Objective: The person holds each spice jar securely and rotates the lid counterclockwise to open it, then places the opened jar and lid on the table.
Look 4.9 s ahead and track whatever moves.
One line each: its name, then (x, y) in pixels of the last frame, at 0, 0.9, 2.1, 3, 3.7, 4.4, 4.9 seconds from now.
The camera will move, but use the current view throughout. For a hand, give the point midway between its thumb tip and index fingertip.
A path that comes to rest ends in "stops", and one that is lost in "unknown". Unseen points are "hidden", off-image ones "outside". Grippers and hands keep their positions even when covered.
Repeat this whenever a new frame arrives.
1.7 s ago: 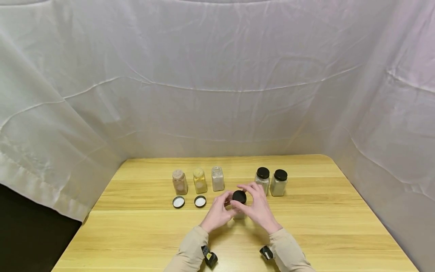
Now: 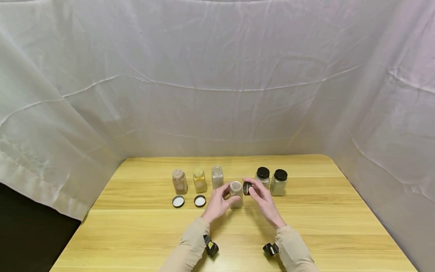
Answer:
slim glass jar of grey-brown spice: (236, 194) (235, 183) (236, 179) stops
black jar lid with white liner: (247, 188) (244, 196) (237, 199) stops
wide glass jar of off-white spice: (263, 182) (263, 182) (263, 182) (263, 182) (263, 182) (259, 184) (256, 189)
left hand: (240, 190) (233, 177) (230, 185) (227, 189) (227, 194) (227, 198) (228, 199)
right hand: (248, 183) (245, 194) (238, 199) (238, 196) (255, 179) (260, 171) (259, 177)

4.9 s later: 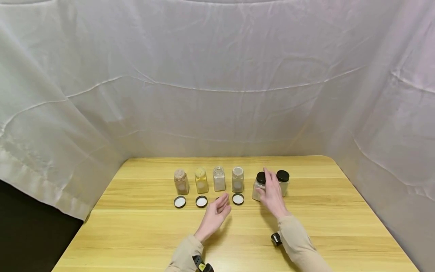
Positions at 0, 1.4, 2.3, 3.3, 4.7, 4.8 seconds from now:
wide glass jar of off-white spice: (258, 190) (239, 212) (234, 214) stops
black jar lid with white liner: (261, 178) (240, 200) (233, 200) stops
left hand: (230, 200) (238, 197) stops
right hand: (261, 178) (240, 207) (234, 207) stops

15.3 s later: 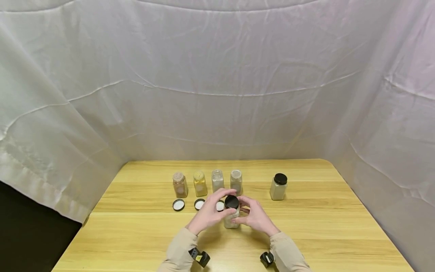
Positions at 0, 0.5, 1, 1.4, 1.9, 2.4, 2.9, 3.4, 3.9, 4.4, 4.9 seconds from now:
wide glass jar of off-white spice: (232, 216) (232, 216) (232, 216) (232, 216) (232, 216) (232, 216) (233, 215) (242, 215) (251, 211) (256, 204) (257, 196)
black jar lid with white liner: (231, 202) (232, 203) (232, 202) (231, 202) (231, 202) (232, 200) (227, 196) (226, 197) (229, 199) (234, 207) (240, 214)
left hand: (238, 201) (237, 203) (239, 202) (237, 203) (236, 202) (238, 200) (233, 196) (232, 197) (234, 198) (239, 208) (244, 215)
right hand: (232, 211) (233, 209) (232, 210) (232, 209) (232, 210) (231, 210) (233, 212) (242, 211) (252, 207) (258, 200) (259, 192)

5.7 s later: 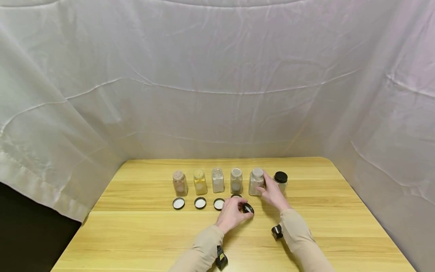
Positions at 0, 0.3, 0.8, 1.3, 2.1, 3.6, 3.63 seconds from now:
black jar lid with white liner: (247, 209) (250, 207) (254, 204) (262, 200) stops
black-lidded glass jar of greenish-beige spice: (280, 184) (280, 184) (280, 184) (280, 184) (278, 184) (278, 205) (277, 205)
left hand: (251, 209) (254, 206) (256, 204) (255, 204) (254, 206) (234, 204) (234, 204)
right hand: (260, 178) (263, 177) (271, 181) (289, 175) (281, 179) (280, 203) (279, 204)

